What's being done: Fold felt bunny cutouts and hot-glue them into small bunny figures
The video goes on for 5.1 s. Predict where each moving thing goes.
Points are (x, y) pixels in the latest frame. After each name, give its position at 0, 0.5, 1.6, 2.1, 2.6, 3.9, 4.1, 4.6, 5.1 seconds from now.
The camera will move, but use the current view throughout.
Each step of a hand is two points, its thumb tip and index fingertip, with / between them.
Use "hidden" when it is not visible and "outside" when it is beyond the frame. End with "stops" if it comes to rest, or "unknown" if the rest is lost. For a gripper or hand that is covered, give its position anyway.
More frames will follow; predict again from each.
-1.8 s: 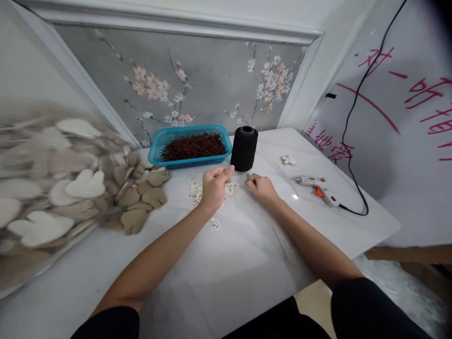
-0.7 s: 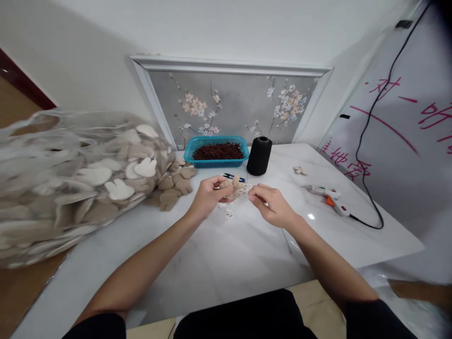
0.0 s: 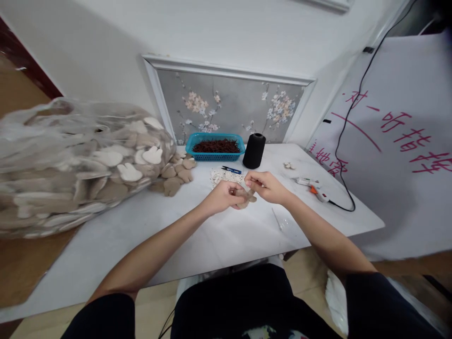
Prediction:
beige and white felt bunny cutout: (244, 197) (235, 194) (229, 183) (235, 192) (239, 197) (242, 199) (242, 198) (233, 190) (237, 189)
left hand: (247, 200)/(245, 199) (240, 192)/(240, 191) (231, 182)/(227, 184) (236, 197)/(237, 196) (241, 199)/(239, 201) (244, 198)/(243, 200) (243, 196)/(241, 196) (233, 186)/(236, 190) (238, 187)/(239, 192)
right hand: (247, 183)/(249, 189) (243, 198)/(246, 204) (239, 188)/(239, 192) (241, 187)/(241, 191) (243, 189)/(244, 193) (243, 188)/(245, 192) (243, 189)/(244, 193) (241, 189)/(243, 193) (244, 185)/(245, 180)

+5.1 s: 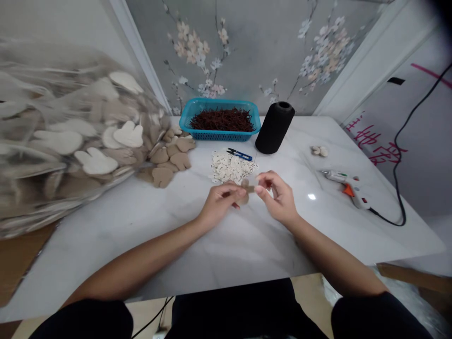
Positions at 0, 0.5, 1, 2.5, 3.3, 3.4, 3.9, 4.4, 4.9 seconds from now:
beige and white felt bunny cutout: (244, 193) (244, 186) (242, 189) (210, 204) (210, 196) (217, 184) (258, 148) (267, 132) (259, 141)
left hand: (245, 191)/(246, 194) (238, 187)/(237, 189) (236, 187)/(233, 188) (204, 209)/(208, 207) (206, 189)/(206, 190) (209, 185)/(209, 185) (254, 155)/(245, 156) (260, 140)/(254, 140) (254, 148)/(247, 150)
right hand: (254, 190)/(255, 182) (245, 193)/(243, 194) (246, 192)/(244, 189) (215, 209)/(210, 210) (217, 186)/(214, 194) (223, 174)/(223, 184) (271, 132)/(265, 148) (278, 117)/(274, 132) (268, 124)/(265, 140)

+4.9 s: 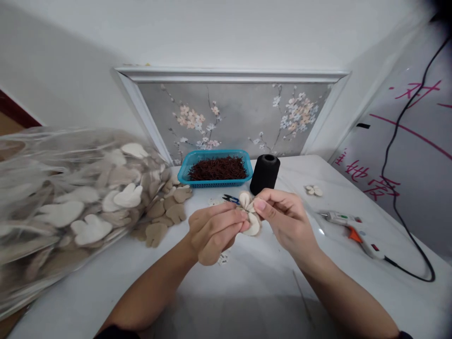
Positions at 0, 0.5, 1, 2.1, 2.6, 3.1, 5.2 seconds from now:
beige and white felt bunny cutout: (251, 217) (253, 216) (251, 208) (244, 201) (246, 202) (250, 196) (207, 184)
left hand: (247, 221)/(240, 226) (250, 222)/(244, 226) (245, 214)/(243, 214) (238, 197)/(238, 197) (237, 197)/(237, 199) (248, 194)/(247, 194) (207, 177)/(204, 184)
right hand: (257, 202)/(256, 216) (259, 199)/(259, 214) (255, 206)/(254, 207) (254, 203)/(239, 203) (252, 207)/(244, 200) (254, 195)/(253, 199) (261, 178)/(253, 183)

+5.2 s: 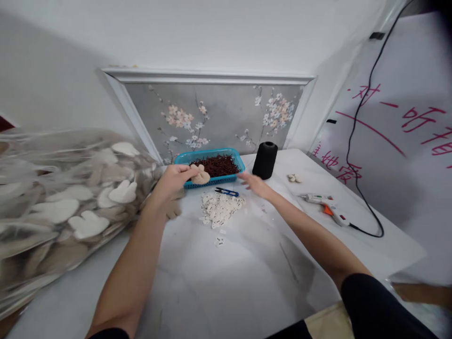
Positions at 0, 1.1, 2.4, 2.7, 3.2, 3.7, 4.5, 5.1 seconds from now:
beige and white felt bunny cutout: (200, 175) (230, 195) (230, 204) stops
white hot glue gun with orange trigger: (327, 205) (328, 197) (274, 194) stops
left hand: (200, 169)/(196, 176) (226, 192)/(222, 195) (228, 199)/(218, 215) stops
right hand: (247, 169)/(241, 175) (319, 205)/(330, 210) (265, 211)/(286, 213) (266, 211)/(287, 214) (267, 211)/(287, 215) (268, 212)/(288, 214) stops

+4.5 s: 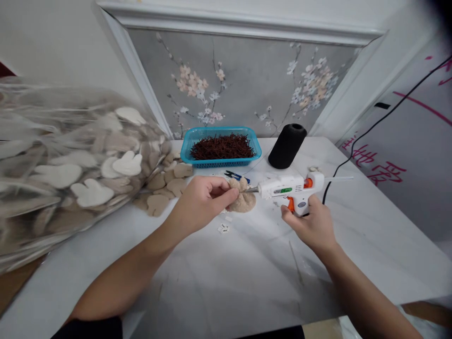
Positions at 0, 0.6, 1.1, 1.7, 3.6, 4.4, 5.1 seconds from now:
beige and white felt bunny cutout: (242, 197) (242, 196) (242, 197) (214, 168) hidden (248, 198) hidden
white hot glue gun with orange trigger: (295, 189) (295, 190) (295, 189) (339, 156) (311, 184) (312, 182) (289, 190)
left hand: (239, 190)/(226, 208) (239, 190)/(227, 208) (239, 190)/(226, 207) (209, 164)/(203, 174) unknown
right hand: (284, 207)/(305, 214) (285, 208)/(304, 214) (285, 208)/(305, 215) (320, 175)/(341, 187) (313, 198)/(316, 190) (310, 197)/(310, 197) (289, 208)/(294, 203)

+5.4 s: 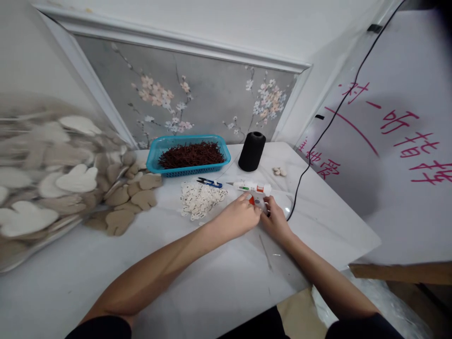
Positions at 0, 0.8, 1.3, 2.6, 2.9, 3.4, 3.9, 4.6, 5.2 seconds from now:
white hot glue gun with orange trigger: (255, 191) (256, 192) (257, 192) (270, 185) (272, 186) (262, 188) (260, 189) (258, 191) (259, 193)
left hand: (252, 213)/(254, 214) (250, 212)/(252, 213) (249, 210)/(251, 211) (245, 194)/(260, 192) (241, 189)/(262, 192) (239, 187)/(255, 186) (245, 189)/(250, 189) (246, 192)/(248, 190) (248, 193)/(250, 192)
right hand: (258, 210)/(261, 203) (259, 208)/(262, 203) (260, 207)/(263, 203) (270, 202)/(268, 199) (271, 203)/(268, 197) (264, 203)/(262, 197) (263, 204)/(263, 203) (259, 205)/(257, 202) (260, 206)/(258, 211)

